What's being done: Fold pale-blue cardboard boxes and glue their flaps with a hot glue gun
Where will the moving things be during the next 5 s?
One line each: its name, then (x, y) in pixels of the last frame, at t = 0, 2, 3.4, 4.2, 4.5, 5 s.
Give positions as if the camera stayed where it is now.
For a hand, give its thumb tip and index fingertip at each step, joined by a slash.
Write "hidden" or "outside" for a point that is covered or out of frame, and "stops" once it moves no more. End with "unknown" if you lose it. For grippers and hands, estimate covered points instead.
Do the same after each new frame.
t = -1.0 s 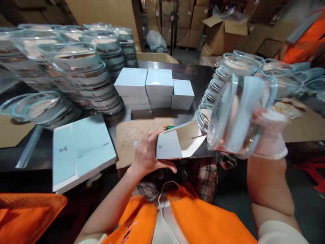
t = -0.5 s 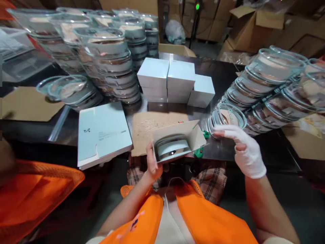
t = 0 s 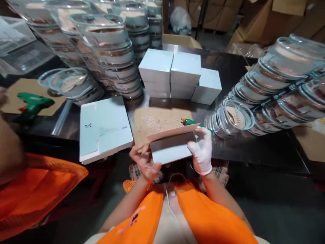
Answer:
green hot glue gun: (194, 124) hidden (198, 132) stops
pale-blue cardboard box: (173, 146) (170, 158) (169, 168) (186, 122) (200, 98) (215, 70)

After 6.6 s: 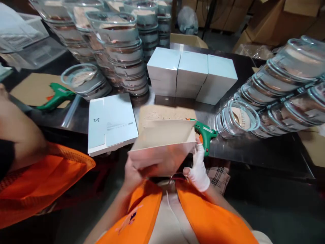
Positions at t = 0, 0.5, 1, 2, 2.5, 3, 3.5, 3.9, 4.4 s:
green hot glue gun: (204, 131) (204, 131) (204, 131) (240, 137) (190, 160) (215, 144) (203, 130) stops
pale-blue cardboard box: (164, 148) (174, 152) (184, 156) (176, 149) (181, 146) (175, 153) (175, 154) (180, 160) (176, 162)

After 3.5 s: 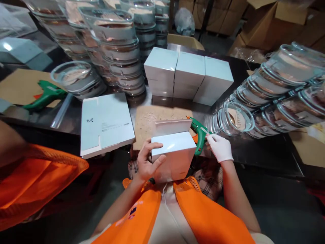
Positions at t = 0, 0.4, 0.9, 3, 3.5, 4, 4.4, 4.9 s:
pale-blue cardboard box: (173, 155) (178, 161) (174, 163) (205, 138) (178, 135) (173, 144) (175, 144) (170, 139)
round glass container set: (236, 119) (236, 119) (236, 119) hidden (172, 137) hidden hidden hidden
left hand: (163, 155)/(160, 147) (164, 152)/(154, 138) (165, 154)/(164, 151) (186, 158)/(176, 124) (164, 160)/(160, 136) unknown
right hand: (203, 133)/(203, 139) (198, 140)/(188, 136) (183, 157)/(176, 151) unknown

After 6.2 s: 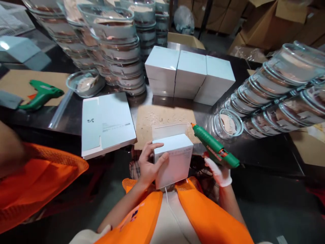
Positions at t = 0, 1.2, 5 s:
green hot glue gun: (215, 146) (197, 129) (197, 129)
pale-blue cardboard box: (173, 158) (175, 163) (161, 47)
pale-blue cardboard box: (108, 123) (108, 123) (186, 160)
left hand: (167, 152)/(163, 147) (168, 152)/(165, 150) (176, 178)/(171, 161)
right hand: (204, 156)/(203, 156) (184, 154)/(180, 148) (199, 157)/(207, 146)

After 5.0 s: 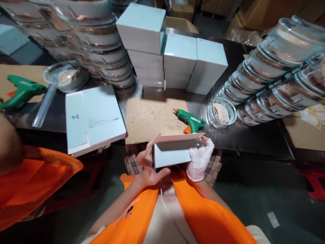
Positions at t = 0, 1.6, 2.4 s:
green hot glue gun: (190, 120) (194, 142) (191, 113)
pale-blue cardboard box: (178, 151) (161, 143) (166, 148)
left hand: (166, 168)/(163, 153) (160, 147)/(155, 141) (158, 146)/(153, 139)
right hand: (190, 147)/(198, 136) (184, 152)/(188, 153) (180, 125)/(180, 122)

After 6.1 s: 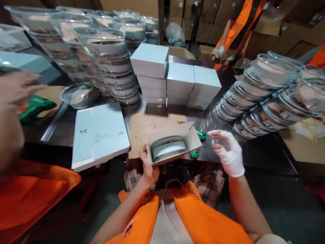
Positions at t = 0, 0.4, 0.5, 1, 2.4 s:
green hot glue gun: (199, 138) (199, 138) (199, 138) (194, 133) hidden
pale-blue cardboard box: hidden (168, 148) (168, 148) (167, 145) (170, 163)
right hand: (212, 144)/(211, 133) (181, 139)/(186, 130) (180, 140)/(192, 128) (191, 148)/(196, 147) unknown

